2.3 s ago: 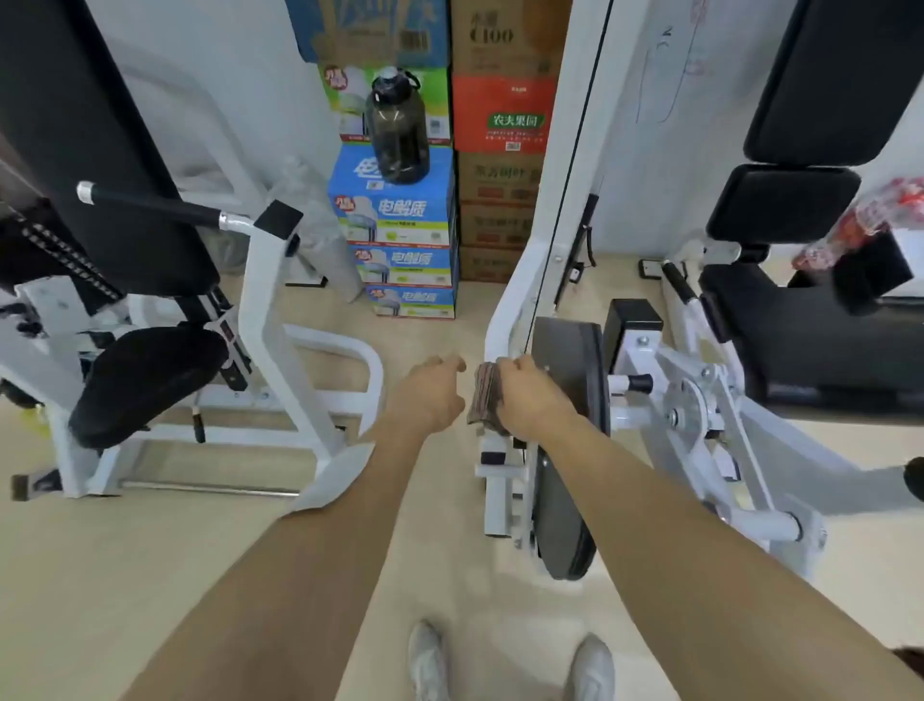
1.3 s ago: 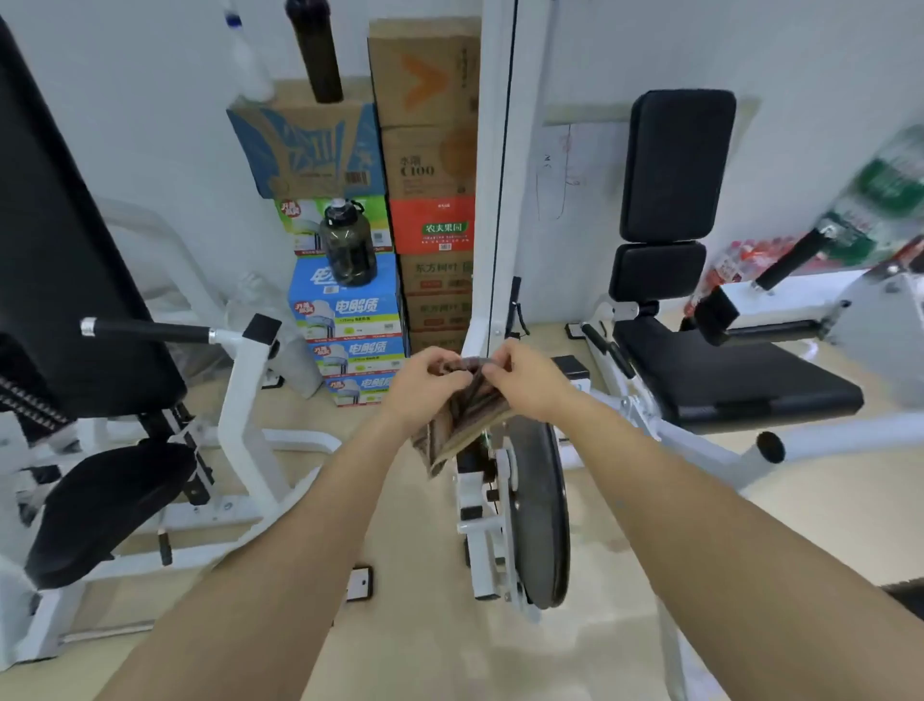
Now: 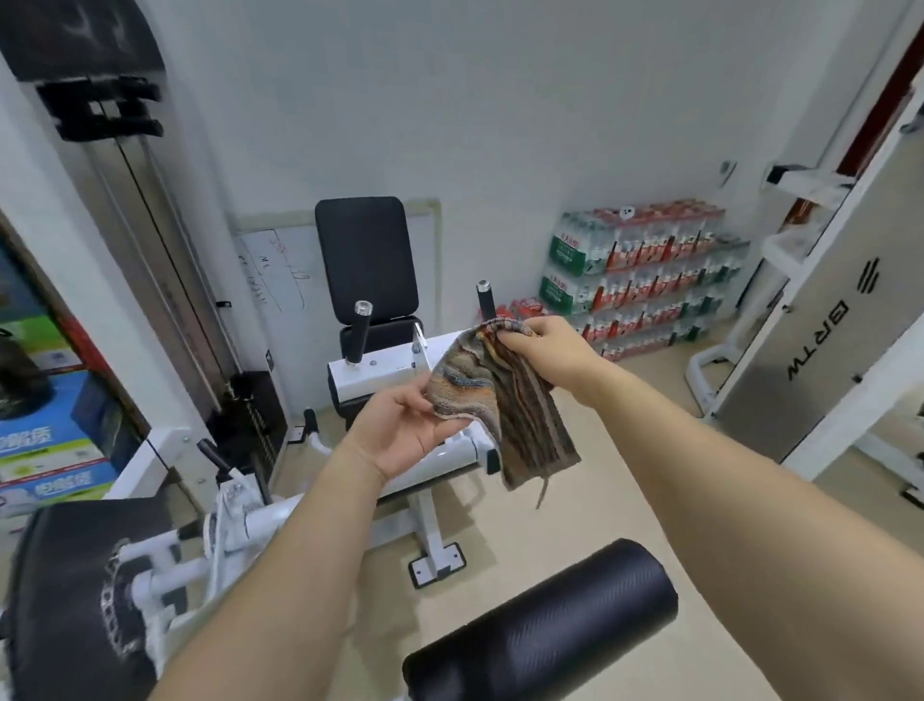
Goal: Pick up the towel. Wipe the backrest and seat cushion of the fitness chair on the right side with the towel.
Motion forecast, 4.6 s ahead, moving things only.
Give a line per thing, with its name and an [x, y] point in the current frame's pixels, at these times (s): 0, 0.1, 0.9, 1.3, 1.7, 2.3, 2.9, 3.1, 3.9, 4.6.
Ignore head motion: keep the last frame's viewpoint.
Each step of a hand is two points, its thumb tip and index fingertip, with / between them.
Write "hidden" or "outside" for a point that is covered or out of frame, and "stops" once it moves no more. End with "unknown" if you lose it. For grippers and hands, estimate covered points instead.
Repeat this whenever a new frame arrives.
striped towel: [502, 397] [506, 366] [614, 273] [622, 251] [535, 230] [383, 215] [358, 201] [373, 204] [379, 206] [337, 217]
left hand: [431, 415]/[463, 382] [457, 384]/[483, 356] [612, 273]/[602, 264] [614, 238]/[610, 231] [523, 207]/[524, 214] [386, 204]/[369, 209] [384, 195]/[362, 194] [398, 204]/[387, 199] [403, 207]/[397, 207] [343, 215]/[322, 217]
right hand: [499, 334]/[506, 355] [504, 313]/[518, 333] [599, 250]/[604, 252] [598, 230]/[605, 231] [520, 209]/[523, 204] [410, 191]/[406, 192] [391, 202]/[389, 205] [398, 206]/[392, 212] [404, 196]/[399, 200] [381, 195]/[376, 200]

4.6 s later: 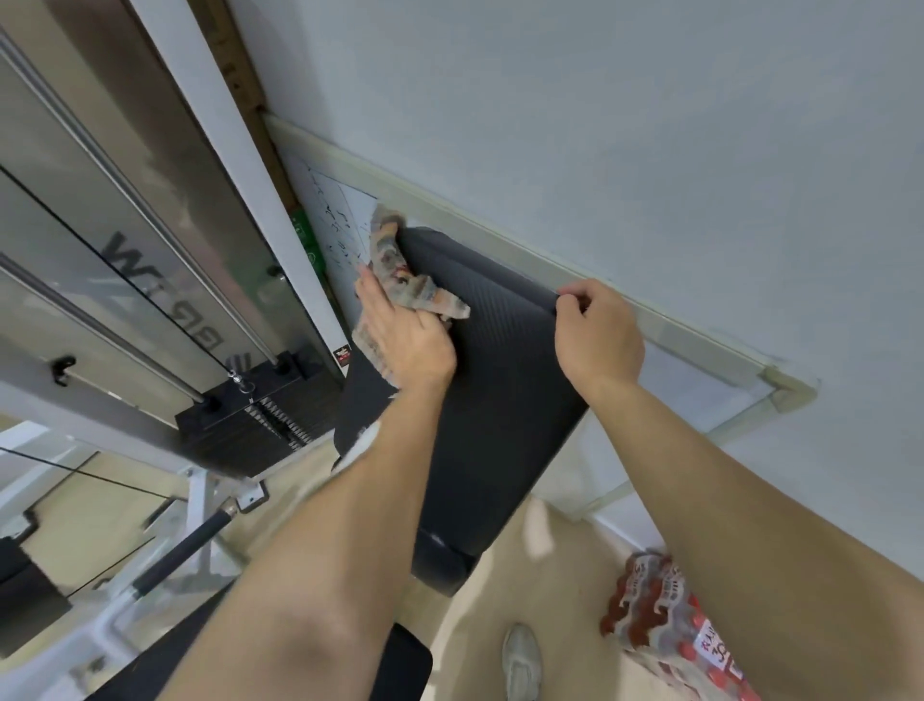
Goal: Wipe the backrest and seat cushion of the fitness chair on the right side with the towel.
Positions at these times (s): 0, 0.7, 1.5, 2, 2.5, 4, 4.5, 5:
striped towel: [401, 289] [401, 324] [381, 379] [393, 447] [404, 489] [389, 292] [363, 415] [383, 336]
left hand: [410, 296]/[366, 270] [432, 339]/[425, 328] [397, 400]/[367, 371] [389, 427]/[353, 426] [418, 477]/[397, 461] [368, 262]/[383, 278] [334, 405]/[349, 408] [349, 321]/[362, 321]
right hand: [574, 293]/[557, 293] [503, 351]/[490, 305] [473, 389]/[458, 372] [463, 411]/[457, 404] [475, 435]/[458, 407] [381, 247]/[379, 240] [367, 417]/[365, 396] [444, 350]/[432, 304]

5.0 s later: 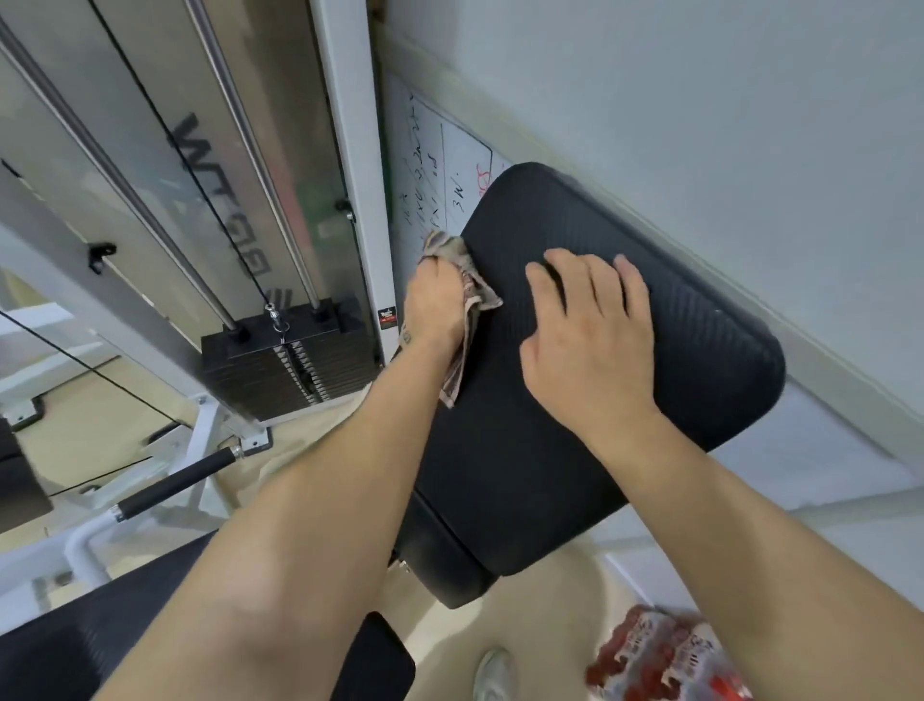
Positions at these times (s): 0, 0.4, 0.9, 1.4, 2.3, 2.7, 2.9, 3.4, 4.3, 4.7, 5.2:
striped towel: [462, 296] [585, 237] [694, 349] [698, 376] [620, 448] [667, 415] [569, 495] [473, 561] [399, 496] [372, 455] [397, 476]
left hand: [431, 268]/[441, 274] [674, 242]/[650, 259] [752, 471]/[780, 431] [640, 438]/[640, 369] [575, 486]/[591, 425] [620, 465]/[629, 400] [533, 536]/[538, 485] [458, 572]/[439, 562] [377, 458]/[378, 460] [354, 423]/[367, 419] [400, 495]/[403, 502]
right hand: [553, 325]/[551, 265] [789, 325]/[800, 281] [841, 386]/[839, 347] [722, 417]/[776, 395] [635, 475]/[673, 449] [708, 458]/[723, 423] [590, 522]/[617, 496] [473, 589]/[485, 575] [382, 568]/[421, 514] [349, 512]/[391, 457] [410, 534]/[418, 500]

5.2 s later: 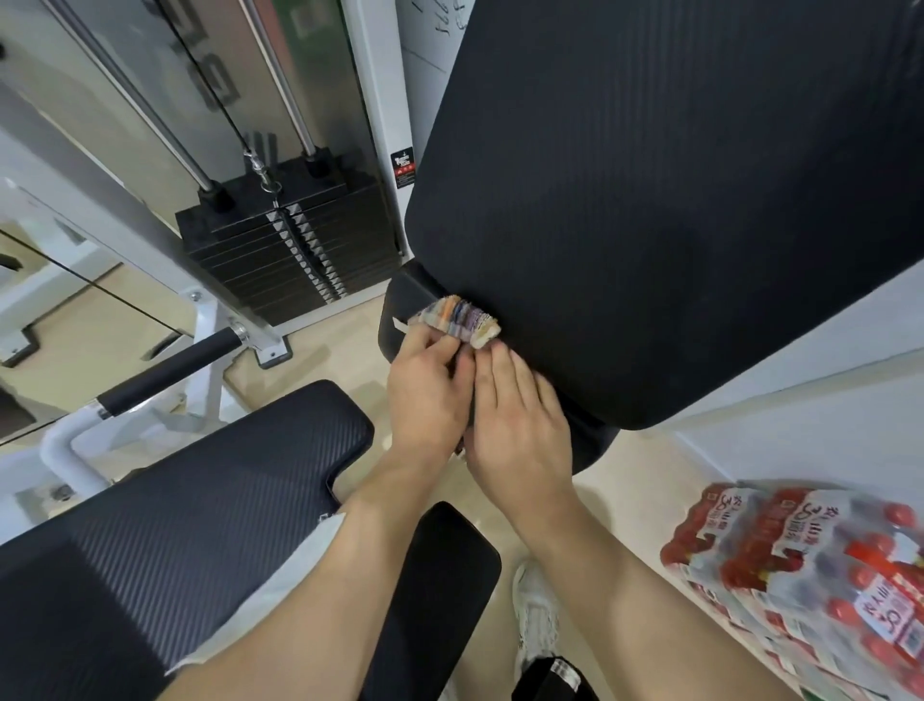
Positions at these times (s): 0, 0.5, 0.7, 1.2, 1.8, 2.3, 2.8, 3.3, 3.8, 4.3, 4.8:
striped towel: [458, 321] [519, 379] [563, 418] [622, 476] [588, 466] [537, 490] [535, 445] [564, 446] [509, 403] [426, 313] [460, 426]
left hand: [465, 345]/[470, 356] [520, 406]/[522, 429] [559, 452]/[561, 462] [597, 489]/[596, 464] [548, 472]/[541, 472] [513, 473]/[532, 502] [536, 456]/[525, 454] [573, 468]/[565, 462] [510, 416]/[506, 421] [420, 323]/[420, 321] [475, 443]/[477, 433]
right hand: [486, 395]/[491, 350] [612, 490]/[629, 438] [641, 462]/[638, 418] [657, 483]/[675, 460] [581, 463]/[612, 440] [526, 493]/[524, 509] [561, 493]/[555, 492] [585, 475]/[557, 483] [524, 443]/[502, 435] [434, 344]/[413, 354] [489, 456]/[474, 447]

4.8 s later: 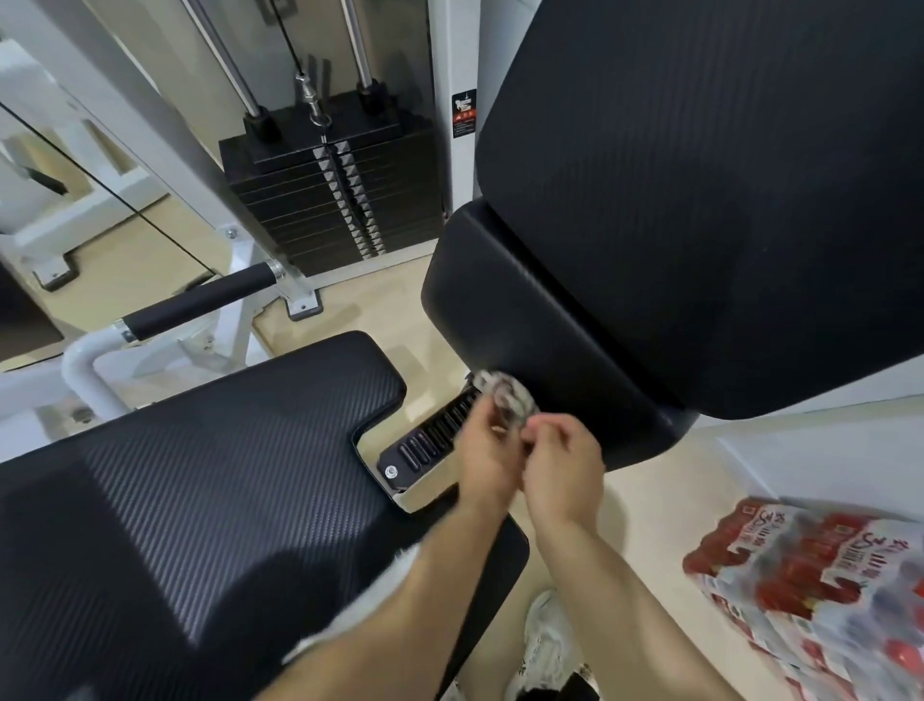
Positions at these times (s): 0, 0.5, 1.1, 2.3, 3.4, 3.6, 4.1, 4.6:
striped towel: [505, 396] [472, 310] [472, 341] [425, 278] [434, 303] [439, 313] [495, 404] [610, 552]
left hand: [519, 416]/[522, 406] [463, 319]/[466, 328] [472, 367]/[471, 362] [425, 279]/[433, 293] [424, 297]/[442, 300] [424, 312]/[451, 313] [516, 422]/[521, 429] [625, 531]/[637, 548]
right hand: [536, 432]/[520, 420] [558, 450]/[538, 435] [480, 370]/[483, 339] [453, 338]/[431, 347] [465, 379]/[444, 386] [489, 403]/[467, 410] [539, 440]/[517, 449] [665, 522]/[665, 493]

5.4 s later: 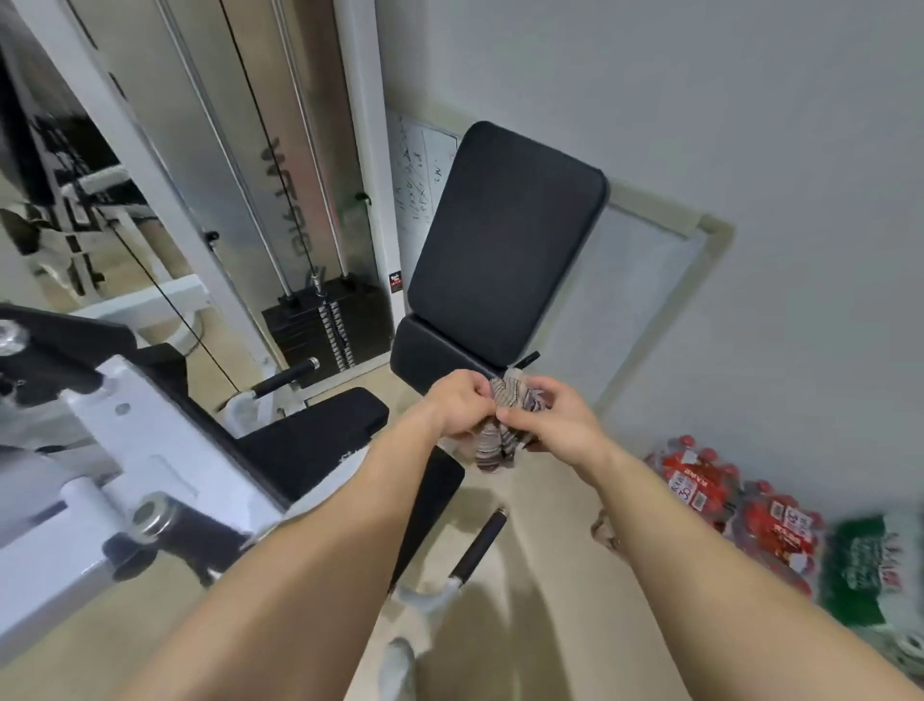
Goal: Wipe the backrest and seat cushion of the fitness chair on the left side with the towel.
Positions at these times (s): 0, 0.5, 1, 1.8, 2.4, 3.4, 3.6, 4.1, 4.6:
striped towel: [505, 416] [381, 386] [1, 516] outside outside outside outside outside outside
left hand: [495, 407]/[495, 410] [376, 382]/[391, 354] [20, 452]/outside unknown
right hand: [497, 415]/[511, 389] [375, 344]/[380, 348] outside/[20, 443] outside outside outside outside outside outside

